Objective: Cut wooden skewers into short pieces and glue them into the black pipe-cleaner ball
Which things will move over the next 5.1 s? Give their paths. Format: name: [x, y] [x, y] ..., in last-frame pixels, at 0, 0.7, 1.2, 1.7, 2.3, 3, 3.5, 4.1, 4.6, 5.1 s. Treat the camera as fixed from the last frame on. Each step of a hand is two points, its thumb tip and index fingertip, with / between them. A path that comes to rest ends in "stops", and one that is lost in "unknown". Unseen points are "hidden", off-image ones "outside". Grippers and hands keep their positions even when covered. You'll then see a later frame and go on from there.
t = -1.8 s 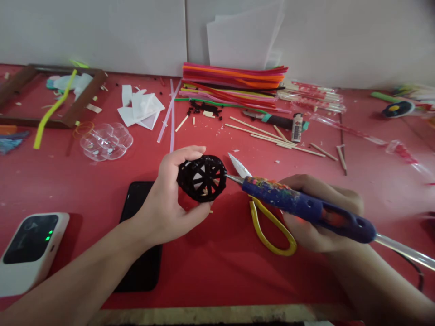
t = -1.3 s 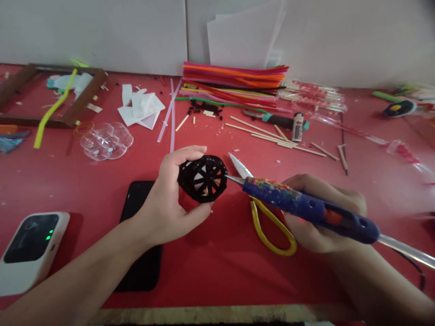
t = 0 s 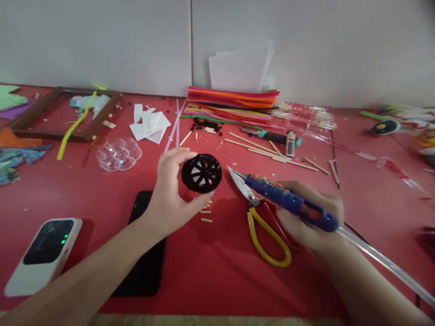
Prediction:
black pipe-cleaner ball: [202, 173] [210, 172] [210, 172] [210, 172] [210, 169] [206, 188] [206, 190] [205, 190] [206, 192] [209, 194]
blue hot glue gun: [289, 201] [271, 179] [269, 173] [272, 172] [303, 171] [297, 210] [298, 210] [298, 211] [300, 212] [309, 211]
left hand: [207, 193]/[195, 159] [289, 241]/[286, 242] [283, 220]/[297, 248] [279, 223]/[286, 229] [217, 183]/[203, 156] [205, 204]/[198, 168] [204, 206]/[199, 170] [205, 205]/[199, 171] [211, 208]/[199, 172] [216, 214]/[199, 170]
right hand: [279, 205]/[274, 193] [276, 196]/[274, 166] [276, 190]/[272, 167] [272, 191]/[270, 173] [286, 194]/[280, 181] [279, 218]/[276, 215] [281, 220]/[279, 217] [282, 218]/[280, 218] [278, 218]/[273, 210] [278, 219]/[277, 211]

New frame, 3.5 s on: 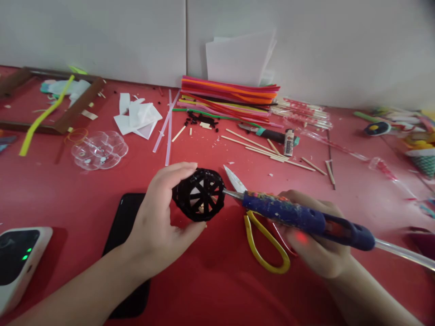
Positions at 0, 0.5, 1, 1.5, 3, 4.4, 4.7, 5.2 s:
black pipe-cleaner ball: [200, 194] [199, 193] [201, 196] [204, 198] [194, 190] [199, 192] [213, 209] [214, 214]
blue hot glue gun: [302, 217] [302, 219] [305, 220] [313, 218] [291, 199] [262, 175] stops
short wooden skewer piece: hidden hidden hidden hidden hidden hidden [257, 199] [249, 215]
left hand: [198, 211]/[193, 171] [199, 210]/[194, 172] [206, 213]/[193, 173] [211, 220]/[193, 170] [199, 208]/[186, 172] [210, 212]/[197, 173] [218, 236]/[221, 192] [214, 238]/[223, 191]
right hand: [282, 227]/[280, 224] [283, 224]/[281, 224] [278, 224]/[274, 216] [278, 225]/[277, 216] [281, 208]/[281, 204] [267, 196]/[269, 188] [261, 207]/[260, 203] [251, 215]/[254, 210]

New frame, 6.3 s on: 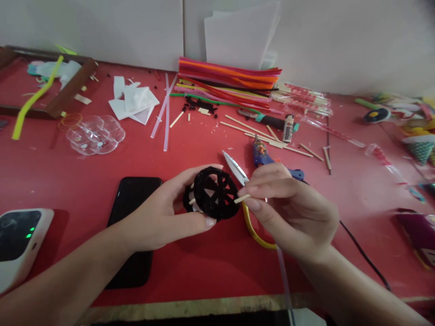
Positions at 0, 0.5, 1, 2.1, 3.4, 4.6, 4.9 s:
right hand: [247, 201]/[247, 196] [247, 204]/[246, 204] [248, 208]/[248, 210] [248, 203]/[252, 200] [246, 207]/[247, 205] [252, 208]/[247, 200] [246, 209]/[242, 201]

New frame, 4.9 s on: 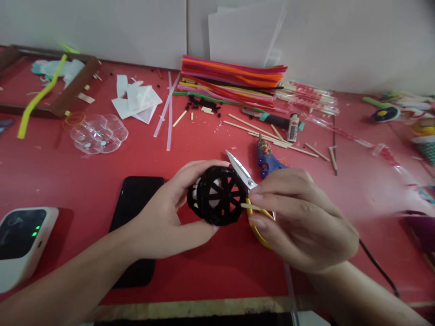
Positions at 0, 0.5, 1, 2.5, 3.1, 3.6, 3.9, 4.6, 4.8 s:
short wooden skewer piece: [250, 206] [252, 196] [253, 200] [251, 205] [250, 202] [244, 201] [243, 201] [247, 203] [248, 204]
right hand: [252, 210]/[249, 203] [244, 208]/[255, 195] [255, 201]/[255, 200] [257, 211]/[256, 213] [254, 207]/[254, 206] [260, 204]/[247, 203] [256, 202]/[245, 202] [257, 202]/[251, 202] [257, 202]/[250, 202]

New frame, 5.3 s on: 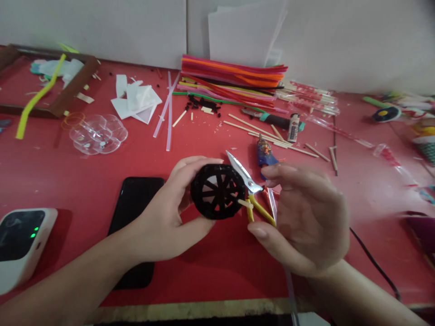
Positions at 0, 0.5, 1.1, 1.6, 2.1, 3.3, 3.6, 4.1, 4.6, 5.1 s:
short wooden skewer piece: [245, 204] [252, 211] [252, 209] [254, 212] [252, 209] [249, 207] [249, 210] [249, 208] [245, 213] [248, 215]
left hand: [216, 218]/[222, 166] [221, 224]/[228, 172] [218, 220]/[226, 169] [217, 220]/[225, 170] [214, 217]/[225, 168] [216, 215]/[214, 182] [218, 217]/[215, 182] [219, 219]/[218, 181] [217, 213]/[215, 184] [218, 212]/[216, 186]
right hand: [248, 221]/[284, 167] [253, 209]/[256, 210] [251, 213]/[256, 203] [254, 206]/[257, 211] [255, 207]/[253, 208] [252, 207]/[255, 211] [253, 209]/[253, 218] [247, 229]/[260, 201] [243, 224]/[252, 207] [248, 229]/[257, 192]

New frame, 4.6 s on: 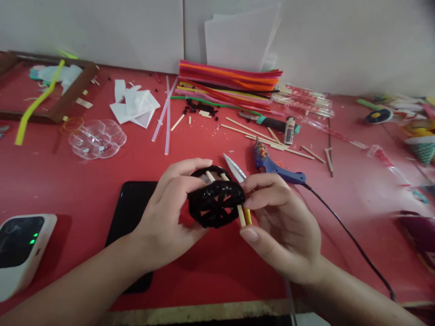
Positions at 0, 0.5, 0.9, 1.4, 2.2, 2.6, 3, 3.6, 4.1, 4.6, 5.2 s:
black pipe-cleaner ball: [216, 197] [216, 198] [216, 199] [214, 197] [214, 199] [214, 199] [211, 188] [217, 209] [215, 211] [216, 218] [205, 198]
short wooden skewer piece: [241, 216] [243, 218] [241, 215] [242, 203] [243, 205] [241, 203] [237, 186] [238, 219] [238, 224] [235, 232] [200, 180]
left hand: [215, 216]/[212, 188] [216, 215]/[213, 190] [214, 215]/[211, 190] [213, 217]/[210, 184] [212, 216]/[211, 188] [210, 217]/[212, 186] [214, 213]/[202, 169] [204, 222]/[225, 179] [228, 239]/[230, 183] [234, 253]/[236, 197] [211, 214]/[211, 165]
right hand: [239, 227]/[247, 210] [244, 232]/[252, 196] [241, 227]/[246, 192] [241, 223]/[253, 197] [251, 209]/[247, 212] [249, 206]/[244, 209] [251, 202]/[263, 181] [250, 221]/[247, 219] [246, 224]/[240, 223] [244, 231]/[234, 227] [294, 173]/[286, 154]

